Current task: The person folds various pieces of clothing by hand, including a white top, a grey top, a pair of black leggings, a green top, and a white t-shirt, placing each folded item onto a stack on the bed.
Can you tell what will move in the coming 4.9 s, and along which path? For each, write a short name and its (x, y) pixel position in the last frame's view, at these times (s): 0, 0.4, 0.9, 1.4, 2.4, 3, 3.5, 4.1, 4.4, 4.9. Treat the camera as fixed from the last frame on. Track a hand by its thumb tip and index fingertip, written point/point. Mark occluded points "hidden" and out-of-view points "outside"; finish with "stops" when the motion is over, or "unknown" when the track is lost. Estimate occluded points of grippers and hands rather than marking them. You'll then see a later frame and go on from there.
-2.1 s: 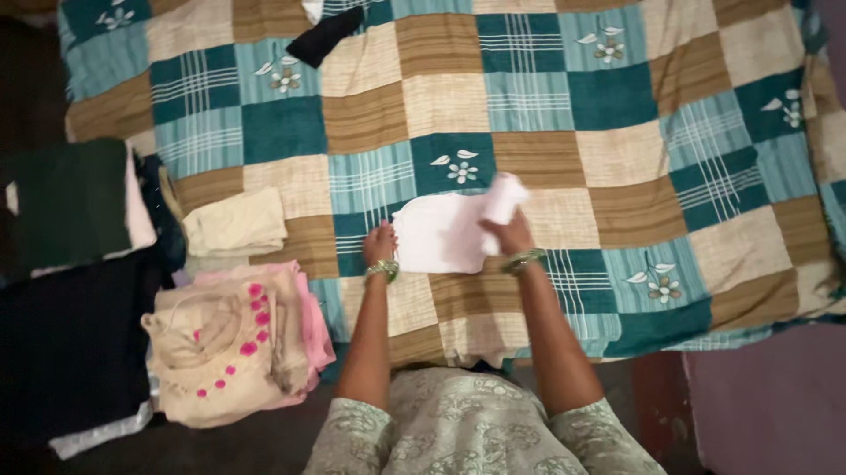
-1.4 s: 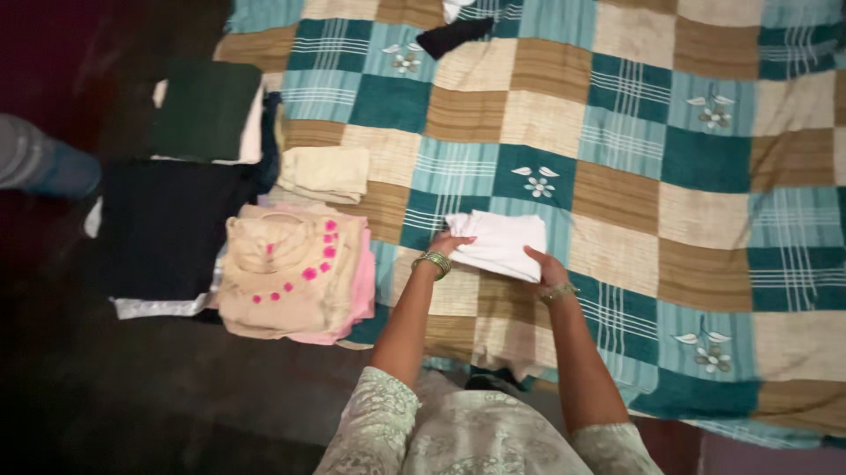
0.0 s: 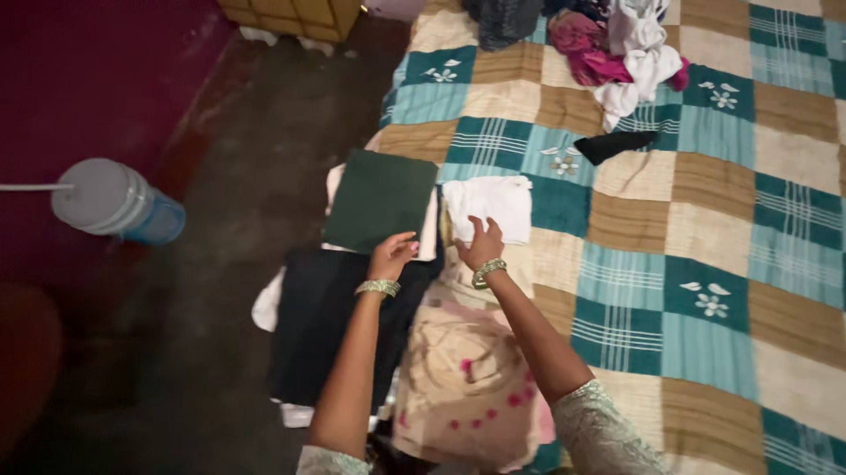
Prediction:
white top: (489, 208) (471, 130) stops
pile of unfolded clothes: (588, 37) (588, 37) (588, 37) (588, 37) (588, 37) outside (559, 41) (683, 55) stops
left hand: (416, 244)/(414, 234) (302, 238)/(313, 229) (249, 190)/(259, 184) (270, 78)/(283, 85) outside outside (581, 15)/(576, 34) (589, 67)/(602, 56) (476, 78)/(508, 74) (418, 120)/(438, 129)
right hand: (456, 238)/(472, 213) (369, 214)/(398, 189) (365, 238)/(401, 230) (377, 178)/(400, 187) outside/(508, 5) (469, 18)/(477, 38) (531, 57)/(544, 70) (542, 102)/(556, 122) (456, 66)/(474, 74) (389, 117)/(408, 126)

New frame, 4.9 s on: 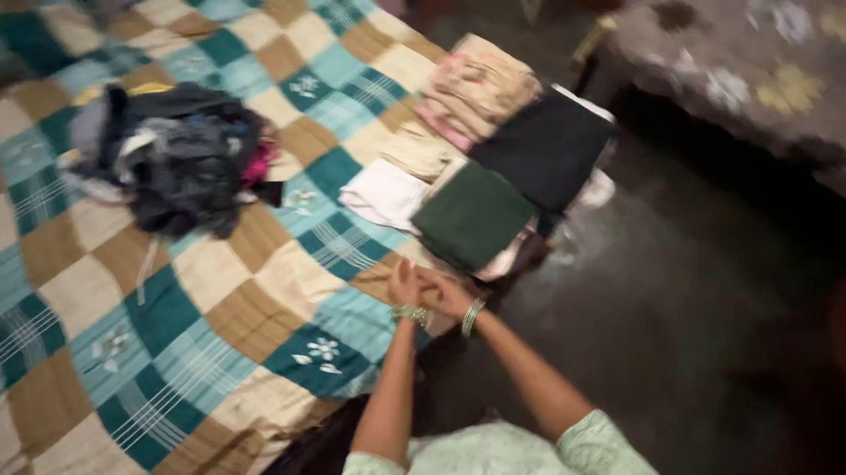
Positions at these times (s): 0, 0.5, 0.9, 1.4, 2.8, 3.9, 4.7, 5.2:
dark grey drawstring pants: (178, 103) hidden hidden hidden (224, 75) outside outside outside
pile of unfolded clothes: (169, 156) (169, 156) (169, 156) (169, 156) (169, 156) (169, 156) (169, 156) (209, 93)
left hand: (414, 263)/(401, 258) (542, 196)/(537, 190) (564, 128)/(564, 125) (539, 85)/(532, 85) (273, 81)/(263, 98) (344, 20)/(334, 27) (331, 60)/(338, 77) (261, 98)/(256, 107)
right hand: (425, 304)/(420, 278) (566, 237)/(564, 214) (634, 156)/(621, 144) (594, 74)/(577, 75) (360, 65)/(370, 64) outside/(321, 10) (362, 27)/(354, 31) (353, 31)/(366, 40)

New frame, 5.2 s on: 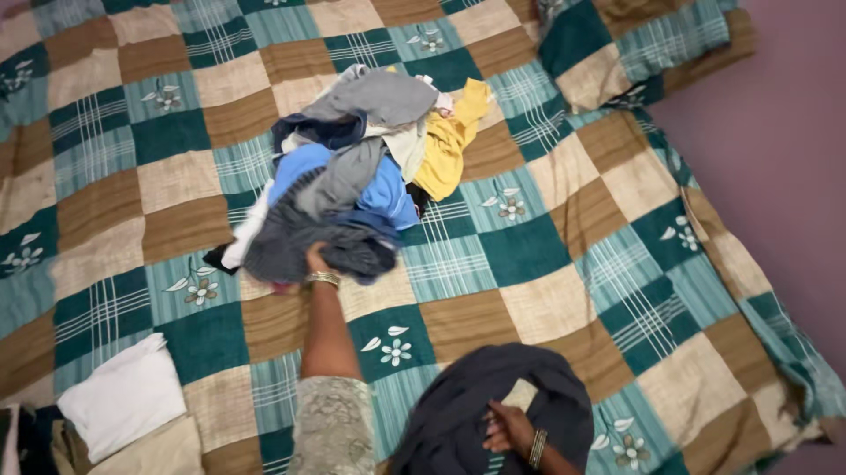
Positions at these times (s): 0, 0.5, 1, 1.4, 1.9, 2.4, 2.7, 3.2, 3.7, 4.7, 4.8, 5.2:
dark grey drawstring pants: (482, 396) (480, 392) (447, 359) (446, 344) (442, 350) (428, 428) (433, 422) (424, 396) (434, 394) (388, 391) (389, 393) (399, 396)
pile of unfolded clothes: (357, 174) (329, 238) stops
left hand: (323, 234)/(330, 228) (415, 377)/(392, 380) (289, 379)/(247, 369) (319, 379)/(328, 394) (318, 389)/(323, 373) (309, 457)/(295, 451) (404, 439)/(381, 404) (368, 387)/(359, 373) (388, 404)/(380, 383) (242, 449)/(238, 438) (241, 449)/(238, 438) (240, 464)/(234, 449)
right hand: (488, 391)/(479, 413) (509, 370)/(529, 374) (530, 360)/(561, 328) (451, 427)/(452, 388) (415, 403)/(402, 372) (437, 471)/(435, 450) (468, 395)/(467, 365) (461, 350)/(455, 333) (503, 359)/(516, 328) (533, 360)/(549, 353) (543, 353)/(553, 340) (574, 381)/(574, 361)

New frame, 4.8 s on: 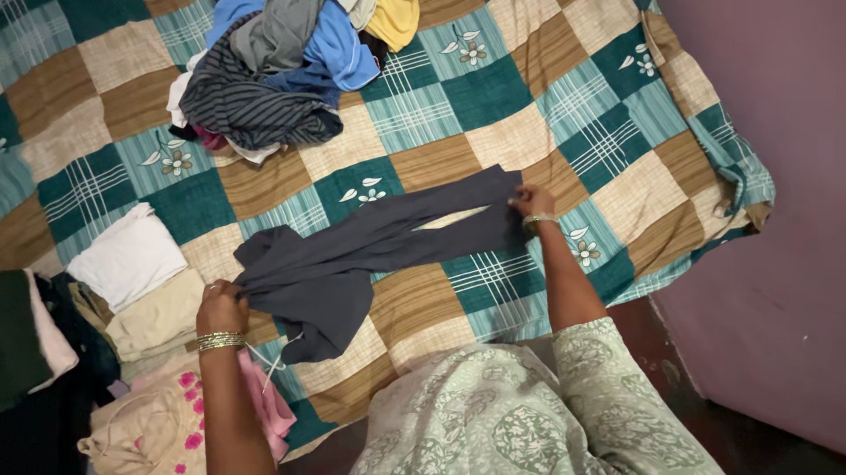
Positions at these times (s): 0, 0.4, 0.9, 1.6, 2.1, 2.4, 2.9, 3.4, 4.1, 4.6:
dark grey drawstring pants: (370, 245) (379, 247) (376, 242) (331, 238) (323, 159) (401, 233) (427, 244) (426, 243) (408, 244) (416, 246)
left hand: (244, 299)/(239, 291) (247, 315)/(239, 304) (248, 311)/(240, 300) (166, 267)/(170, 266) (210, 265)/(209, 263) (352, 303)/(346, 304) (270, 258)/(225, 256) (251, 273)/(230, 267) (184, 238)/(195, 248) (346, 290)/(330, 298)
right hand: (509, 201)/(519, 189) (536, 218)/(537, 203) (530, 180)/(535, 182) (502, 121)/(508, 117) (565, 97)/(566, 82) (616, 184)/(619, 184) (618, 208)/(617, 209) (610, 217)/(628, 200) (578, 183)/(586, 166) (590, 214)/(628, 217)

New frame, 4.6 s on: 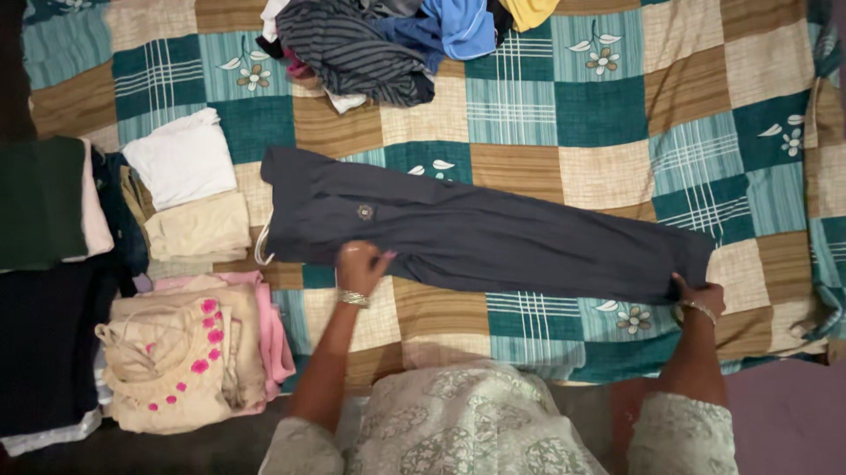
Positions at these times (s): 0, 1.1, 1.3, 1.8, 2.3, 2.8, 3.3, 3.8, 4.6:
dark grey drawstring pants: (473, 235) (407, 70) (448, 161) (480, 251) (486, 259) (431, 247) (431, 239) (389, 221) (456, 245)
left hand: (389, 254)/(371, 256) (54, 66)/(63, 28) (239, 202)/(248, 172) (396, 302)/(381, 269) (306, 202)/(285, 219) (376, 218)/(352, 206) (494, 324)/(485, 265) (442, 274)/(425, 265) (472, 282)/(470, 259)
right hand: (666, 269)/(704, 286) (745, 125)/(758, 110) (721, 194)/(739, 192) (697, 295)/(722, 298) (684, 303)/(715, 310) (520, 264)/(532, 250) (555, 265)/(580, 255) (440, 236)/(470, 208) (524, 260)/(528, 249)

